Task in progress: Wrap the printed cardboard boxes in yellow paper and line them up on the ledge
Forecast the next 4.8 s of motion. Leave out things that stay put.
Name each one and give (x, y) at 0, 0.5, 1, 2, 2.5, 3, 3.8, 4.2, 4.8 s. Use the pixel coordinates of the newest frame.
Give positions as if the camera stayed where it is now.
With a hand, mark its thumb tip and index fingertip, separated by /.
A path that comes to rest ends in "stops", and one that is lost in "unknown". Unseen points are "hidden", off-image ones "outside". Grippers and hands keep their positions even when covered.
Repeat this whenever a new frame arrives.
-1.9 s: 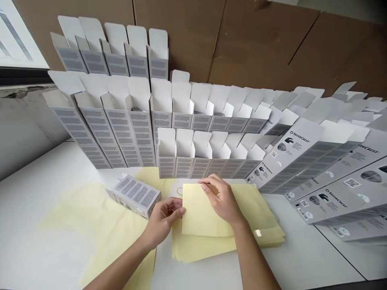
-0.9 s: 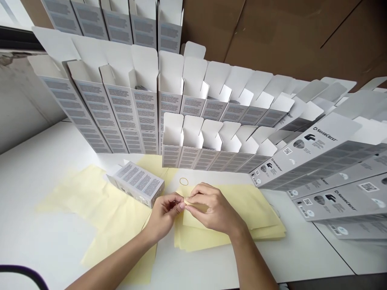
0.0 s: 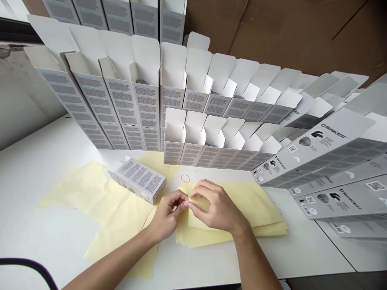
left hand: (191, 201)/(188, 208) (191, 201)/(189, 209) (189, 199)/(185, 207) (156, 193)/(160, 177) stops
right hand: (192, 201)/(194, 203) (195, 198)/(195, 205) (197, 192)/(199, 198) (181, 182)/(182, 187) (161, 183)/(163, 189) (159, 192)/(163, 197) (157, 195)/(156, 189) (160, 193)/(156, 186) (163, 182)/(160, 182)

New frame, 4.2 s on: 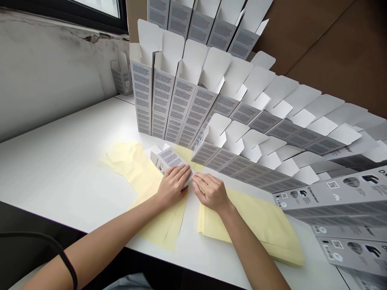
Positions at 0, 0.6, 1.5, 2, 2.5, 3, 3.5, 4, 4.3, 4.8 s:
printed white and grey cardboard box: (173, 164) (173, 164) (172, 164) (172, 163) (171, 163) (172, 164) (172, 164) (172, 166) (177, 169) (182, 147)
left hand: (187, 182)/(193, 170) (186, 182)/(194, 170) (186, 182)/(194, 171) (186, 182)/(194, 171) (186, 183)/(193, 171) (187, 182)/(193, 171) (189, 186)/(194, 171) (173, 169)/(154, 156) (184, 174)/(168, 164) (187, 156)/(184, 138)
right hand: (194, 185)/(191, 178) (198, 176)/(194, 175) (194, 174)/(190, 174) (193, 173)/(191, 172) (195, 174)/(192, 174) (192, 178)/(192, 174) (198, 177)/(193, 170) (191, 176)/(189, 173) (194, 185)/(192, 181) (192, 163)/(192, 163)

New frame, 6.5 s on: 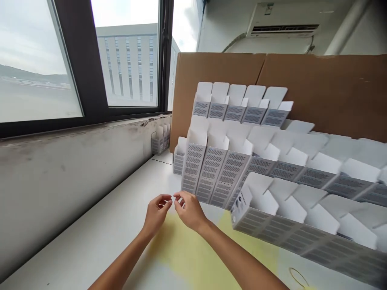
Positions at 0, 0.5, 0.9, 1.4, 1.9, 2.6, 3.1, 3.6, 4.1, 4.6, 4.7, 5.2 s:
printed white and grey cardboard box: (157, 144) (157, 144) (152, 146) (151, 151) (151, 178) (262, 280) (252, 274) stops
left hand: (173, 200)/(172, 199) (141, 168)/(141, 167) (144, 166)/(145, 165) (146, 162)/(146, 161) (154, 189)/(141, 167) (266, 288)/(237, 261) (250, 269)/(213, 251) outside outside outside outside outside
right hand: (176, 201)/(172, 197) (149, 164)/(149, 153) (152, 151)/(153, 142) (153, 156)/(152, 153) (167, 183)/(161, 184) (343, 283)/(325, 270) outside outside outside outside outside outside

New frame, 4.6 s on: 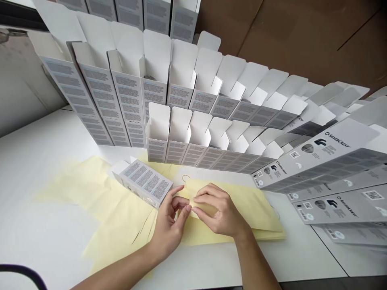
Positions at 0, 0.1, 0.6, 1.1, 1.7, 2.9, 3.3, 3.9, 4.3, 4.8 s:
left hand: (188, 206)/(182, 187) (187, 206)/(182, 187) (187, 208)/(185, 189) (188, 207)/(185, 189) (172, 200)/(171, 187) (164, 196)/(166, 181) stops
right hand: (197, 207)/(194, 207) (196, 207)/(193, 208) (197, 204)/(193, 210) (198, 199)/(199, 204) (199, 188)/(201, 194) (168, 197)/(165, 200) (167, 198)/(164, 201) (168, 197)/(162, 197) (162, 209)/(158, 200) (166, 201)/(163, 191)

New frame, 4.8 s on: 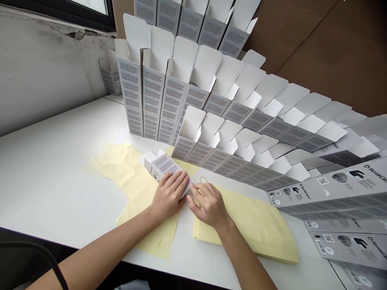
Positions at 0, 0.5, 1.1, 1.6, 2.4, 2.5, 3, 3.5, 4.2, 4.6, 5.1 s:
printed white and grey cardboard box: (167, 171) (168, 171) (167, 171) (168, 172) (169, 171) (169, 171) (169, 171) (168, 172) (169, 177) (164, 175) (161, 139)
left hand: (186, 191)/(191, 178) (184, 191)/(191, 178) (183, 190)/(191, 178) (185, 190)/(191, 178) (185, 191)/(191, 179) (185, 191)/(191, 179) (185, 190)/(191, 178) (184, 190)/(190, 178) (169, 187)/(160, 174) (163, 180)/(154, 173) (163, 148)/(157, 134)
right hand: (190, 195)/(188, 186) (196, 190)/(191, 186) (186, 188)/(188, 180) (186, 191)/(189, 182) (194, 181)/(194, 185) (194, 182)/(193, 185) (194, 182)/(195, 186) (193, 181)/(193, 185) (179, 191)/(176, 173) (177, 187)/(172, 173) (169, 163)/(170, 148)

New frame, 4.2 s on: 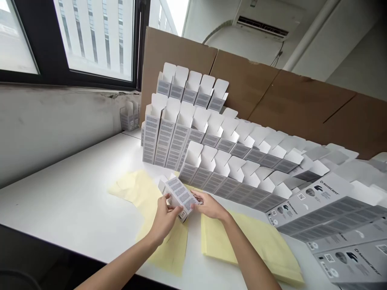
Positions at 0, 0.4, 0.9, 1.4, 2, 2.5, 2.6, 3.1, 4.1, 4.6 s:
printed white and grey cardboard box: (179, 196) (176, 193) (172, 165) (176, 161) stops
printed white and grey cardboard box: (126, 118) (126, 118) (126, 118) (126, 118) (126, 118) (126, 118) (126, 118) (125, 119) (122, 148) (146, 172)
left hand: (180, 203)/(171, 194) (176, 196)/(167, 193) (174, 172)/(169, 161) (174, 169)/(172, 160) (134, 155)/(136, 155) (114, 141)/(116, 141) (115, 139)/(117, 138) (123, 140)/(125, 139) (118, 144)/(112, 133) (142, 167)/(135, 164)
right hand: (189, 205)/(184, 193) (187, 202)/(182, 192) (179, 184)/(179, 172) (173, 183)/(171, 174) (134, 161)/(131, 160) (118, 141)/(115, 139) (119, 138)/(116, 136) (123, 122)/(127, 115) (131, 140)/(123, 138) (149, 197)/(161, 168)

